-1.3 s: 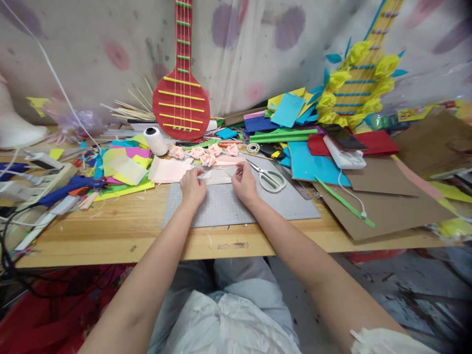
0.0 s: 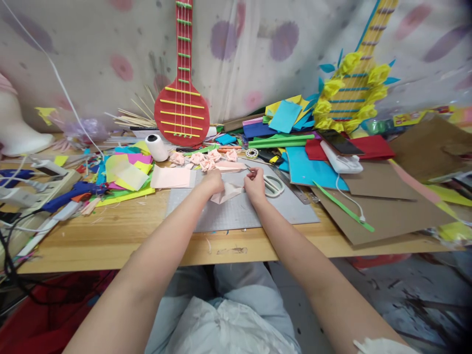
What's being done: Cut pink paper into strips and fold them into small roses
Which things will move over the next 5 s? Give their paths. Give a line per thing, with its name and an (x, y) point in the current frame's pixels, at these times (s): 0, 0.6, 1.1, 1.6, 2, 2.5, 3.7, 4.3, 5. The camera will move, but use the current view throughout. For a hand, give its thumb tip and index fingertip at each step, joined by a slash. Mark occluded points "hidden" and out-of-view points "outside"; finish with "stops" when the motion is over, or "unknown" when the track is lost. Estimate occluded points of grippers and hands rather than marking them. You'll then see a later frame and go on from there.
pale pink paper piece: (226, 193) (225, 187) (222, 179) (220, 184) stops
left hand: (221, 191)/(221, 178) (221, 185)/(226, 174) (223, 184)/(220, 176) (209, 191)/(215, 183) (212, 189)/(216, 183) (213, 185)/(211, 181) (212, 187)/(212, 186) (217, 186)/(214, 186) (205, 189)/(209, 185)
right hand: (247, 179)/(250, 170) (247, 179)/(250, 170) (232, 189)/(226, 174) (235, 186)/(225, 177) (231, 189)/(224, 178) (228, 185)/(227, 178) (226, 184)/(228, 181) (224, 185)/(227, 181) (235, 185)/(232, 180)

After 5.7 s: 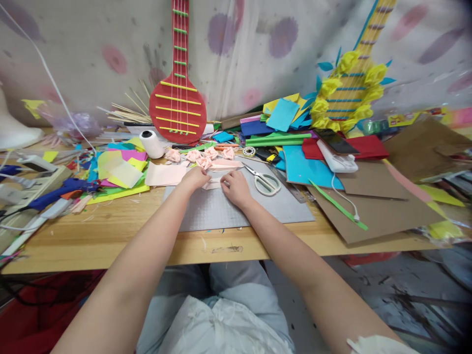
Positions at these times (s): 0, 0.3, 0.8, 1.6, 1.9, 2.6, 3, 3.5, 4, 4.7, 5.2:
left hand: (210, 177)/(207, 178) (213, 182)/(208, 182) (210, 183)/(214, 182) (213, 184)/(210, 184) (214, 187)/(210, 187) (213, 173)/(211, 176) (212, 175)/(213, 178) (212, 175)/(213, 177) (214, 175)/(213, 176) (215, 175)/(212, 175) (209, 174)/(206, 174)
right hand: (223, 183)/(221, 182) (223, 183)/(221, 182) (224, 182)/(222, 171) (225, 184)/(223, 182) (220, 187)/(219, 180) (218, 182)/(219, 175) (214, 187)/(217, 178) (213, 188)/(216, 180) (212, 187)/(217, 179) (212, 181)/(218, 189) (215, 184)/(223, 188)

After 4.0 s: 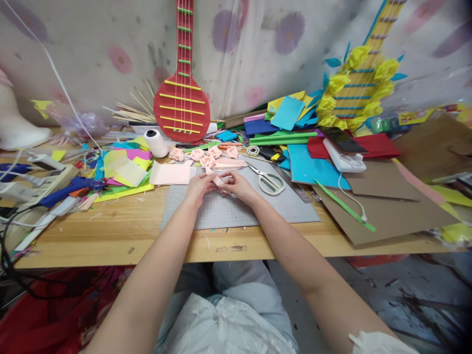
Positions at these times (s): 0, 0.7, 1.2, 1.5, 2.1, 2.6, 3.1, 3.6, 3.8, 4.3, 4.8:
left hand: (218, 174)/(217, 175) (219, 174)/(216, 174) (213, 173)/(210, 173) (212, 172)/(208, 173) (218, 176)/(211, 170) (211, 173)/(202, 171) (210, 174)/(202, 170) (209, 173)/(201, 169) (208, 172)/(201, 169) (214, 174)/(206, 169) (205, 173)/(196, 166)
right hand: (216, 186)/(221, 178) (216, 180)/(222, 188) (219, 184)/(227, 187) (222, 180)/(232, 186) (215, 181)/(220, 188) (220, 185)/(225, 190) stops

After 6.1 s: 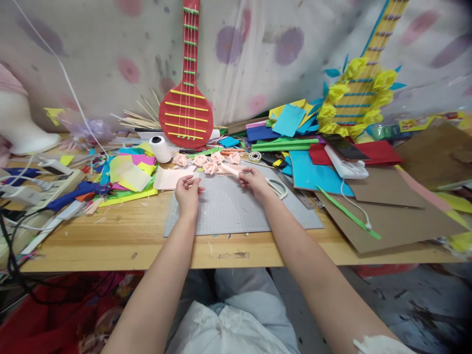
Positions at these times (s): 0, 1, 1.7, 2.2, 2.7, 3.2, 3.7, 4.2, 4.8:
pale pink paper piece: (231, 170) (234, 168) (230, 166) (232, 165) (244, 156) (239, 163) (236, 163) stops
pale pink paper piece: (172, 178) (172, 178) (175, 177) (176, 174) (181, 172) (175, 167) (179, 158) (226, 189) (220, 186)
left hand: (199, 178)/(192, 177) (177, 188)/(180, 188) (185, 188)/(188, 188) (186, 186)/(187, 187) (181, 180)/(183, 180) (173, 169)/(173, 168) (185, 170)/(186, 169) (225, 195)/(225, 195) (214, 193)/(216, 194)
right hand: (239, 175)/(244, 171) (243, 172)/(244, 167) (239, 169)/(238, 166) (241, 167)/(243, 166) (255, 161)/(256, 161) (251, 166)/(253, 165) (247, 161)/(248, 162) (232, 194)/(222, 188) (233, 191)/(231, 191)

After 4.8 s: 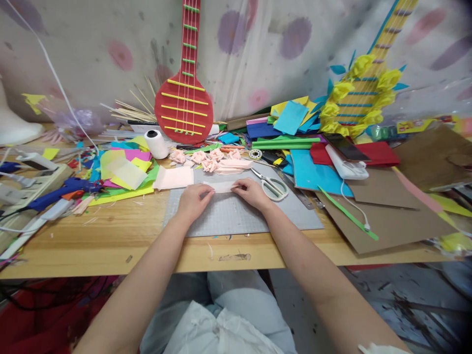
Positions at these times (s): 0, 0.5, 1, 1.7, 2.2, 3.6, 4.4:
pale pink paper piece: (221, 186) (220, 191) (217, 192) stops
left hand: (213, 193)/(215, 193) (209, 190)/(207, 192) (204, 190)/(200, 182) (199, 191)/(194, 182) (199, 191)/(195, 183) (197, 194)/(200, 186) (206, 195)/(203, 189)
right hand: (233, 190)/(231, 190) (231, 190)/(232, 190) (230, 187)/(232, 176) (228, 187)/(230, 181) (227, 188)/(230, 184) (234, 193)/(232, 177) (231, 195)/(227, 178)

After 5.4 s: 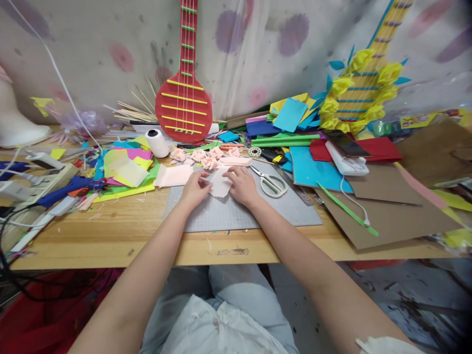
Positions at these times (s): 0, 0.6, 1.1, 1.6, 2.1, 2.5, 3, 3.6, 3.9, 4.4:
pale pink paper piece: (219, 182) (222, 180) (223, 180) (223, 180) (223, 180) (222, 179) (223, 180) (223, 182) (229, 187) (217, 174)
left hand: (211, 185)/(210, 177) (213, 197)/(215, 198) (218, 192)/(214, 196) (219, 192)/(215, 195) (219, 194)/(215, 196) (220, 193)/(220, 192) (217, 194)/(220, 193) (217, 181)/(214, 169) (227, 185)/(230, 175) (209, 190)/(211, 172)
right hand: (231, 185)/(222, 178) (223, 191)/(224, 193) (223, 191)/(226, 192) (223, 192)/(227, 193) (224, 190)/(228, 192) (225, 191)/(226, 185) (228, 192)/(225, 185) (237, 187)/(232, 178) (240, 183)/(240, 173) (235, 184)/(230, 172)

